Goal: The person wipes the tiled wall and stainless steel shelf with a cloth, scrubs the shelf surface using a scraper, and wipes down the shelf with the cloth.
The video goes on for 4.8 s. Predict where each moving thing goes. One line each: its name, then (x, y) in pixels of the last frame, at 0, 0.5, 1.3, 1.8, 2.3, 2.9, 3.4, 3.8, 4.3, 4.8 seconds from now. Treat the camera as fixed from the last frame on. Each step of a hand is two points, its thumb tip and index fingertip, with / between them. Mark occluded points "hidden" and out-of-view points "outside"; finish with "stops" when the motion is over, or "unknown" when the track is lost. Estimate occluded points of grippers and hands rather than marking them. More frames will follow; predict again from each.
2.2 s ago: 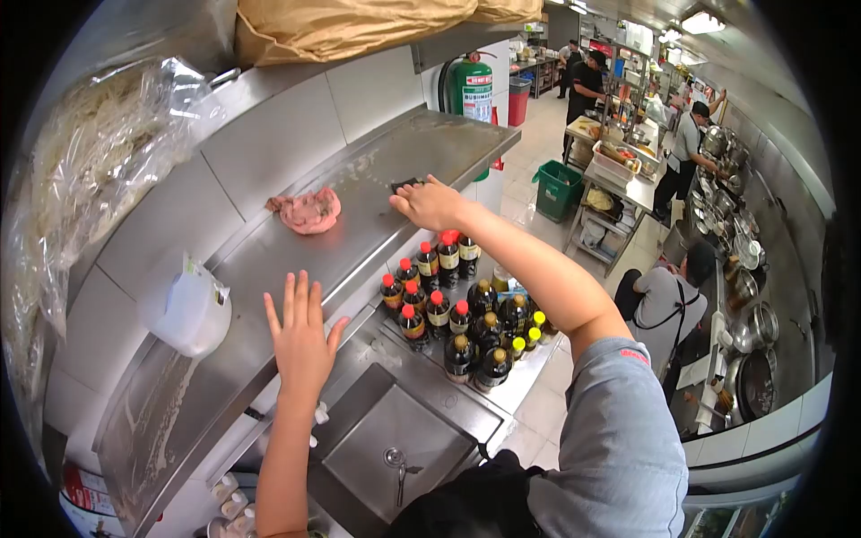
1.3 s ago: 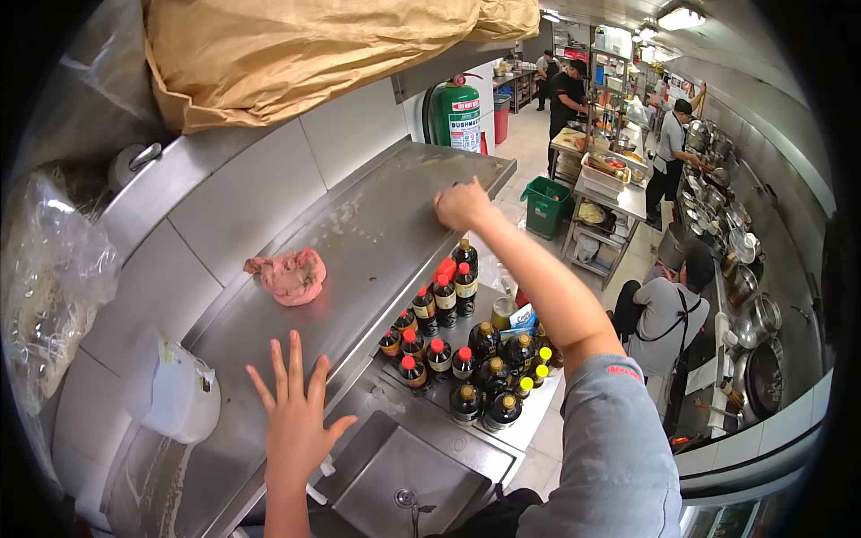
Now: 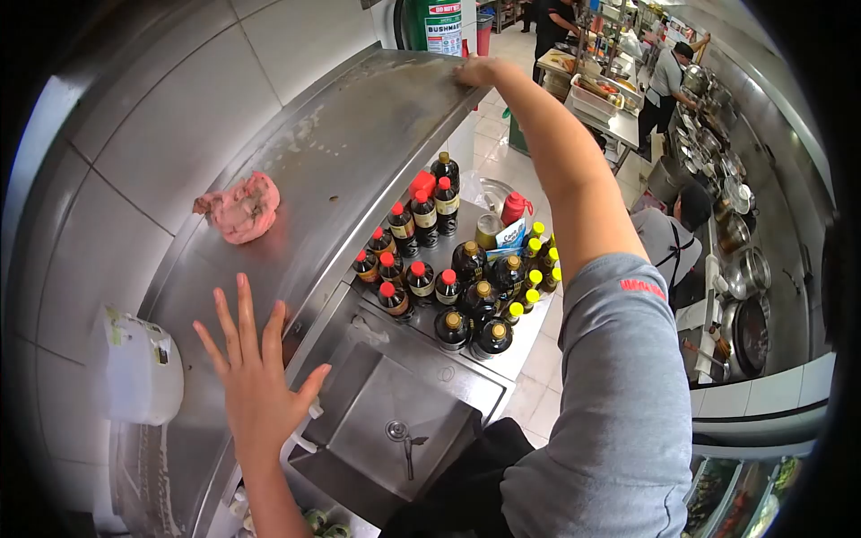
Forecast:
dark scouring pad: (459, 74) (457, 77) (437, 84) (423, 88) (444, 74) (434, 87) (477, 68) (477, 67) (474, 69) (375, 70)
right hand: (459, 72)/(462, 67) (452, 69)/(469, 56) (427, 65)/(434, 59) (432, 85)/(439, 80) (445, 67)/(452, 68) (437, 76)/(451, 80) (478, 67)/(480, 66) (481, 68)/(483, 69) (477, 66)/(479, 67) (374, 72)/(376, 71)

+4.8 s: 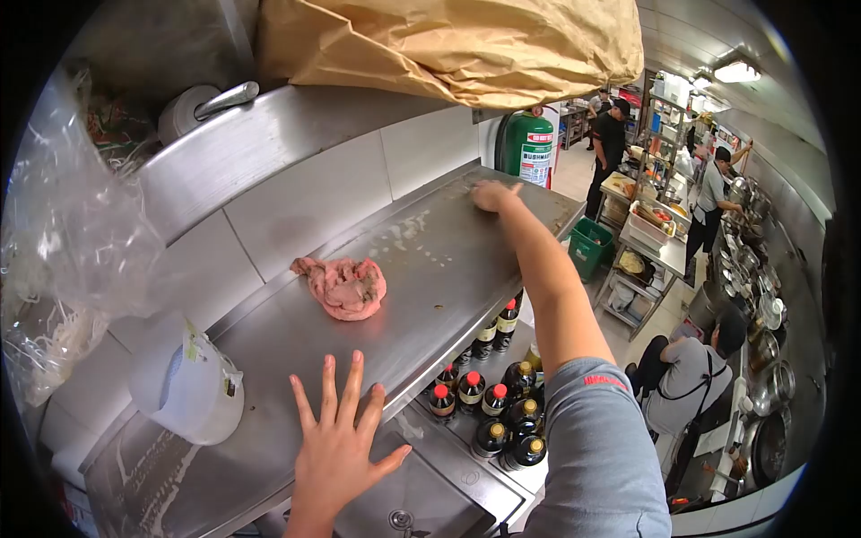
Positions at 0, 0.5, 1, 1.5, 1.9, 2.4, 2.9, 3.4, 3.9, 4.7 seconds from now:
dark scouring pad: (478, 190) (449, 185) (477, 209) (532, 201) (521, 219) (522, 215) (554, 218) (550, 220) (539, 228) (551, 219)
right hand: (477, 192)/(478, 190) (457, 196)/(451, 189) (498, 209)/(489, 200) (527, 216)/(520, 208) (528, 223)/(521, 218) (537, 224)/(529, 219) (568, 221)/(558, 221) (565, 235)/(549, 232) (564, 240)/(544, 232) (571, 234)/(549, 223)

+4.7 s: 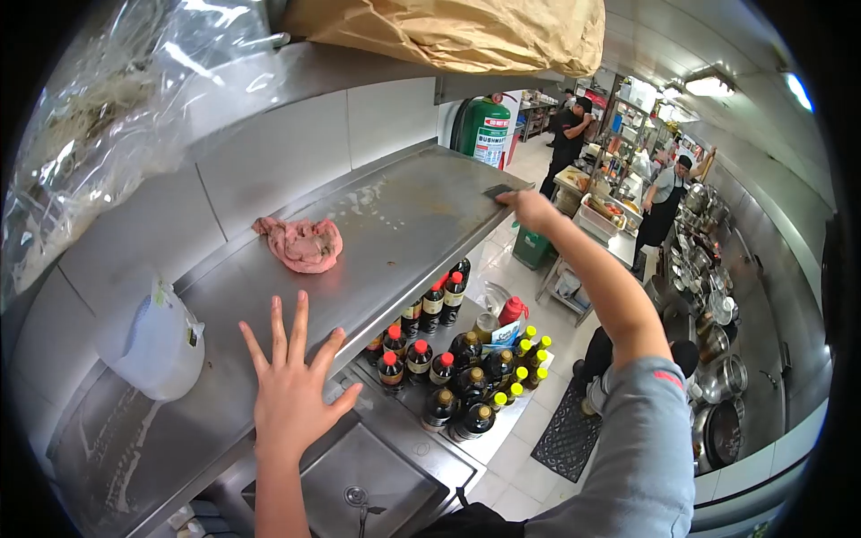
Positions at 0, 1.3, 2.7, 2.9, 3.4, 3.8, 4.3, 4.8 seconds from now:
dark scouring pad: (499, 194) (496, 193) (480, 200) (503, 193) (488, 201) (466, 203) (417, 199) (401, 175)
right hand: (517, 207)/(498, 197) (514, 212)/(495, 201) (506, 217)/(483, 204) (522, 210)/(499, 197) (513, 220)/(490, 210) (480, 217)/(467, 210) (420, 207)/(427, 200) (394, 191)/(388, 181)

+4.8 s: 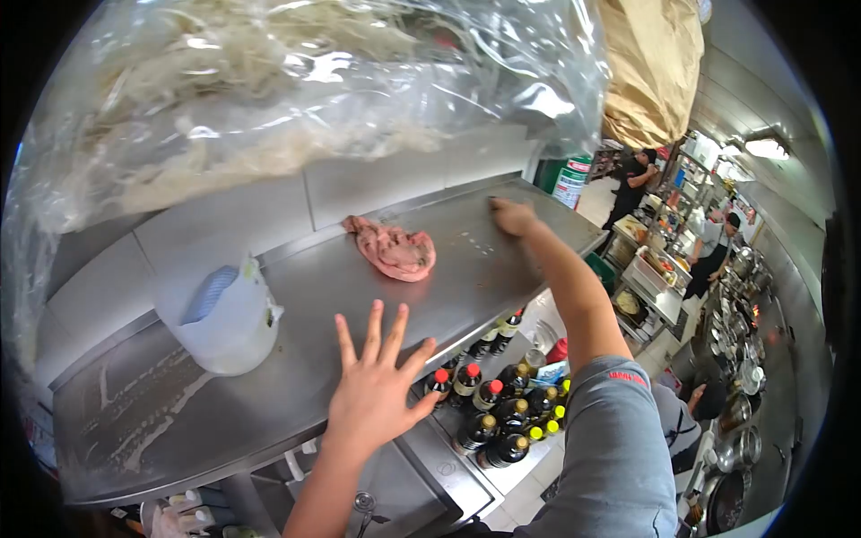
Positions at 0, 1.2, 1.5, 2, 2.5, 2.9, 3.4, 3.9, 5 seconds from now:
dark scouring pad: (494, 203) (512, 220) (521, 217) (531, 250) (543, 247) (512, 238) stops
pink cloth: (396, 250) (396, 250) (396, 250) (396, 250) (396, 250) (396, 250) (396, 250) (396, 250) (445, 242)
right hand: (482, 216)/(476, 205) (518, 227)/(510, 220) (517, 226)/(511, 218) (546, 258)/(538, 252) (543, 256)/(545, 252) (510, 248)/(510, 246) (503, 253)/(498, 244) (408, 246)/(406, 236) (449, 256)/(449, 237)

